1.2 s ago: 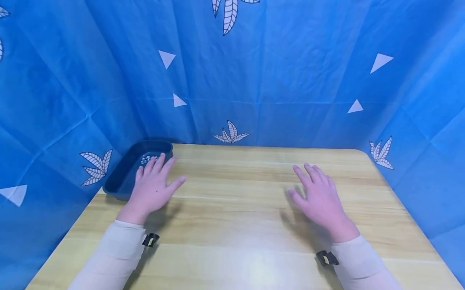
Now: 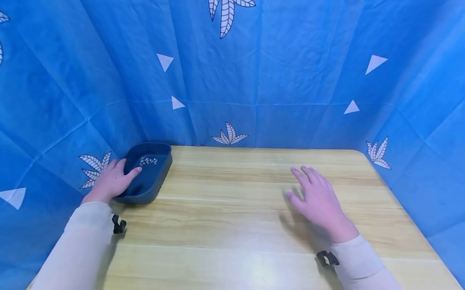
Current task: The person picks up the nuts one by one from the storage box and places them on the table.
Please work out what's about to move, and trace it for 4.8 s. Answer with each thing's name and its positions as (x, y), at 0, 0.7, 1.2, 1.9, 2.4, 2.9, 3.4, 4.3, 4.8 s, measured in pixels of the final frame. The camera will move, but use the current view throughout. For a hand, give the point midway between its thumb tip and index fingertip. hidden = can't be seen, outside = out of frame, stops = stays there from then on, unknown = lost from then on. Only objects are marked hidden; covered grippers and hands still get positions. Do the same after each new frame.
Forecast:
dark blue storage box: (141, 172) (141, 172) (142, 173) (148, 176) (162, 177) (179, 183) (198, 189) (225, 201) (236, 207)
left hand: (127, 163) (117, 160) (117, 161) (123, 165) (138, 168) (157, 175) (177, 179) (202, 187) (210, 196)

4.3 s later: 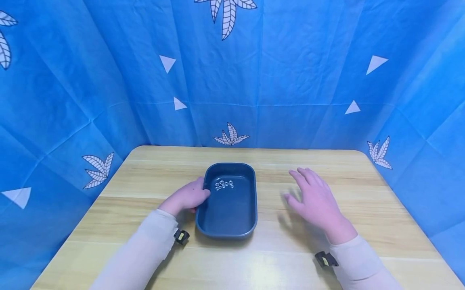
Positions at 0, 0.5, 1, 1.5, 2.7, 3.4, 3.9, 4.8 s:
dark blue storage box: (227, 201) (238, 207) (248, 211) stops
left hand: (204, 187) (212, 196) (219, 199) (222, 182) (228, 178) stops

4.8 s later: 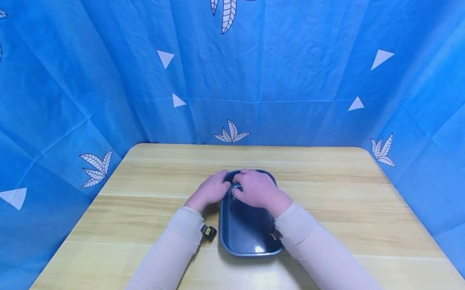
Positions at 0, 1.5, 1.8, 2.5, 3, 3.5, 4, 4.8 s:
right hand: (230, 187) (234, 193) (234, 193) (237, 193) (238, 197) (239, 197) (239, 196) (244, 191)

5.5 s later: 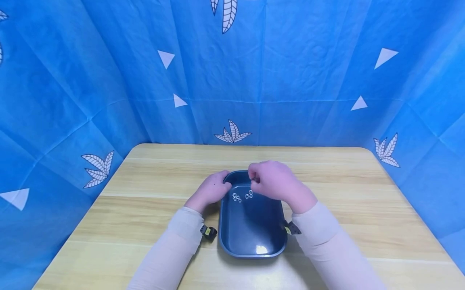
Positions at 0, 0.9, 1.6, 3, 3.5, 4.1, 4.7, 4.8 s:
small silver nut: (253, 180) (274, 177) (284, 177) (285, 188) stops
right hand: (252, 183) (273, 179) (282, 179) (284, 189) (284, 191) (283, 186) (284, 183) (284, 183)

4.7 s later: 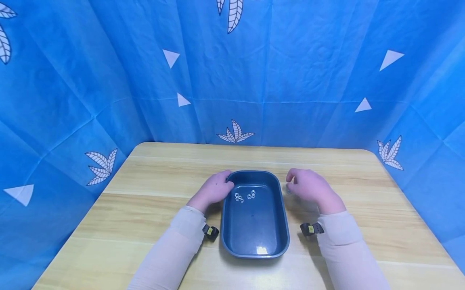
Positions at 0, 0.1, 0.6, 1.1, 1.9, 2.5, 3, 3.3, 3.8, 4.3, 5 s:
right hand: (286, 184) (286, 183) (282, 181) (276, 182) (257, 183) (247, 190) (244, 194) (246, 198) (246, 199) (248, 200) (248, 203)

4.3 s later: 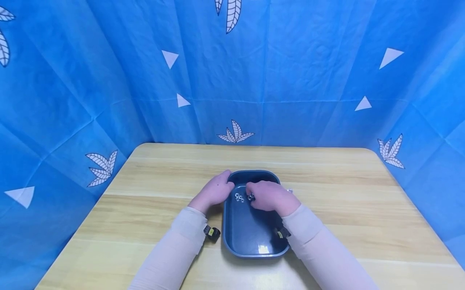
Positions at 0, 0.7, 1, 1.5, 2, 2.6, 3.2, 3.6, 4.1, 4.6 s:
small silver nut: (250, 197) (251, 201) (251, 203) (252, 202) (252, 204) (250, 198) (250, 191) (252, 188) (258, 186) (267, 183)
right hand: (248, 200) (248, 203) (250, 203) (251, 203) (252, 205) (249, 200) (249, 193) (251, 190) (256, 189) (265, 185)

